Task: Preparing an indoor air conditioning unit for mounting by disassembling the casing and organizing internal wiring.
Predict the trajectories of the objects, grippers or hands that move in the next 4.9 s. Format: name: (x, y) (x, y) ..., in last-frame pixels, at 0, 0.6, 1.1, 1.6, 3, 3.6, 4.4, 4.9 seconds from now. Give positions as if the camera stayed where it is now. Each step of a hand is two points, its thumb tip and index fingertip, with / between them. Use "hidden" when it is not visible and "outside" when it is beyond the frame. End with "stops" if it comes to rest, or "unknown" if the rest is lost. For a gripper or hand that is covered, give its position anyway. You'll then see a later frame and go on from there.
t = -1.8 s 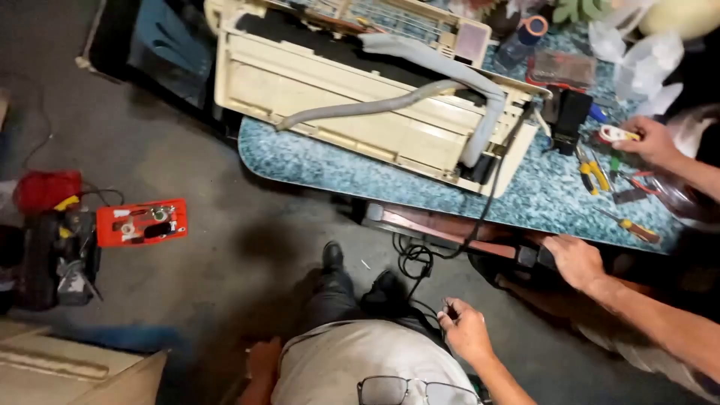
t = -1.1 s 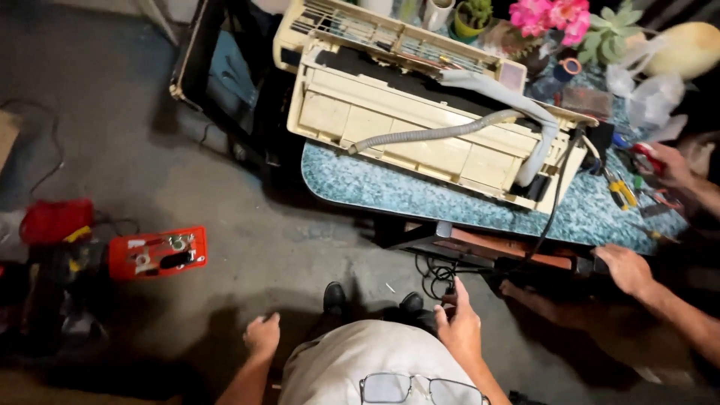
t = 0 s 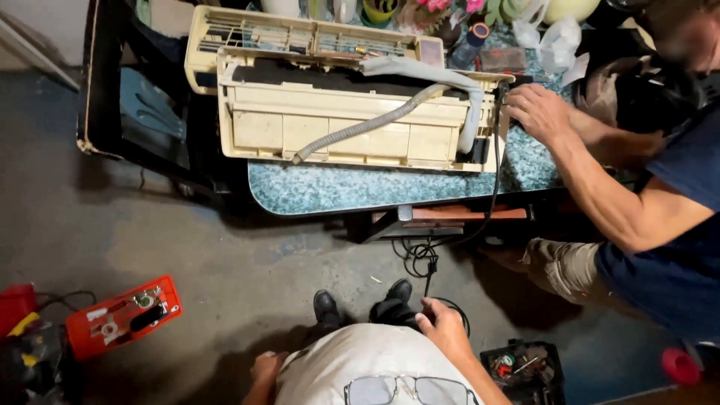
black power cord with plug: (444, 244) (454, 232) (495, 160) stops
gray corrugated drain hose: (369, 125) (369, 125) (369, 125) (374, 131) (352, 32) (359, 30) (337, 15) (394, 18)
copper pipes with gray insulation: (414, 70) (414, 70) (414, 70) (414, 70) (414, 70) (414, 70) (411, 71) (407, 92)
left hand: (287, 353)/(284, 357) (299, 288)/(294, 288) (332, 177)/(324, 157) (345, 153)/(342, 136) outside outside (418, 86)/(403, 64) (406, 76)/(394, 83)
right hand: (419, 315)/(422, 300) (453, 298)/(457, 291) (441, 132)/(447, 114) (414, 103)/(415, 58) (416, 74)/(420, 58) (419, 41)/(425, 52) (408, 70)/(422, 64) (419, 56)/(436, 47)

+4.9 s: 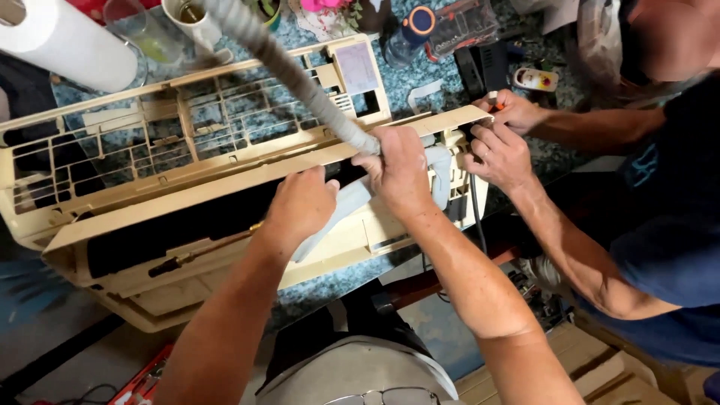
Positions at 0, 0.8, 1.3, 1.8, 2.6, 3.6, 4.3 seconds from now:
black power cord with plug: (480, 234) (480, 234) (480, 234) (480, 234) (480, 234) (478, 269) (475, 278)
gray corrugated drain hose: (287, 73) (498, 52) (287, 243) (370, 270) (346, 263) (327, 240) (327, 240)
copper pipes with gray insulation: (347, 200) (359, 185) (345, 183) (335, 179) stops
left hand: (337, 184)/(324, 183) (327, 183)/(317, 172) (331, 179)/(316, 173) (389, 244)/(372, 214) (369, 255)/(366, 236) (290, 301)/(281, 299) (275, 307)/(273, 319)
right hand: (347, 165)/(368, 134) (468, 116)/(475, 100) (379, 214)/(376, 180) (405, 167)/(422, 143) (421, 176)/(435, 135) (418, 277)/(431, 280) (412, 268)/(421, 271)

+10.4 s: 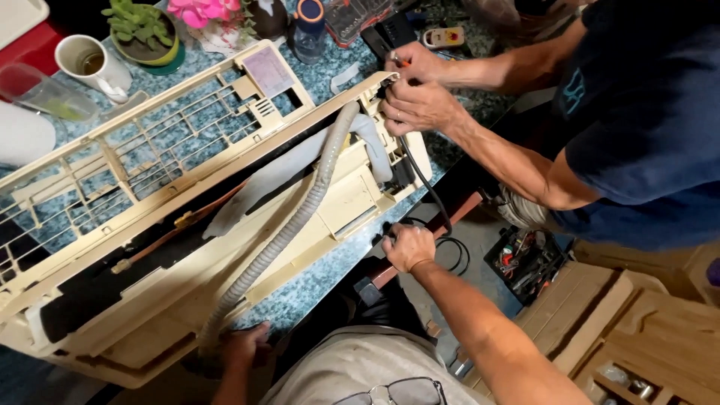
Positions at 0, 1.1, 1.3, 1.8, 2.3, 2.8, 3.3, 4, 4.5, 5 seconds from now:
left hand: (270, 323)/(268, 338) (270, 323)/(265, 336) (271, 323)/(266, 334) (271, 323)/(267, 336) (272, 322)/(269, 338) (271, 322)/(269, 339) (271, 323)/(268, 340) (271, 325)/(259, 319) (271, 325)/(266, 329) (271, 324)/(264, 330)

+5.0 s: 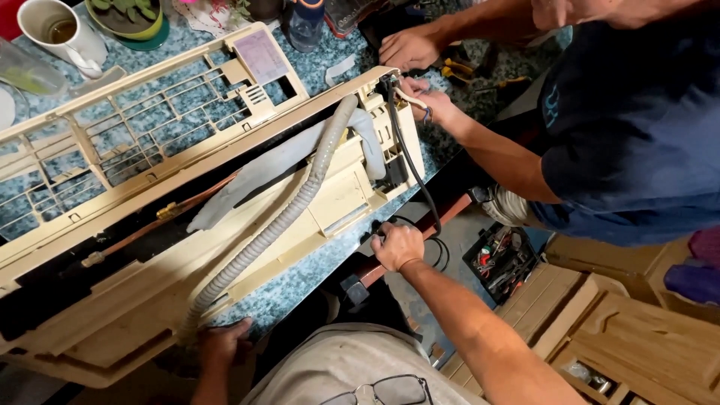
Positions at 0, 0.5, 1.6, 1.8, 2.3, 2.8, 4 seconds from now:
left hand: (252, 320)/(244, 325) (253, 319)/(246, 329) (251, 320)/(246, 331) (251, 320)/(246, 331) (250, 320)/(246, 326) (252, 324)/(247, 334) (255, 323)/(251, 342)

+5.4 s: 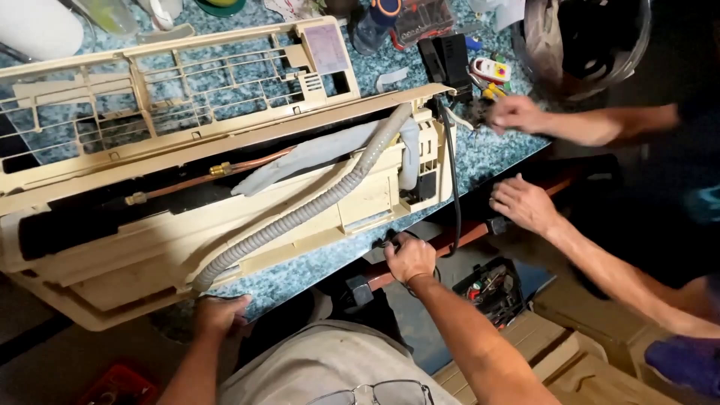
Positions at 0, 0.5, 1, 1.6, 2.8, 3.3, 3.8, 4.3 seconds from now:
black power cord with plug: (456, 245) (456, 246) (456, 245) (457, 258) (452, 266) (457, 267) (459, 256) (458, 252)
left hand: (251, 297)/(244, 312) (250, 298)/(243, 305) (247, 298)/(243, 310) (266, 356)/(267, 359) outside outside (283, 376)/(280, 378) (213, 331)/(198, 327)
right hand: (389, 245)/(395, 248) (390, 245)/(397, 249) (388, 246)/(395, 247) (388, 255)/(396, 253) (445, 304)/(445, 301) (443, 301)/(445, 303) (434, 280)/(433, 280) (388, 258)/(400, 258)

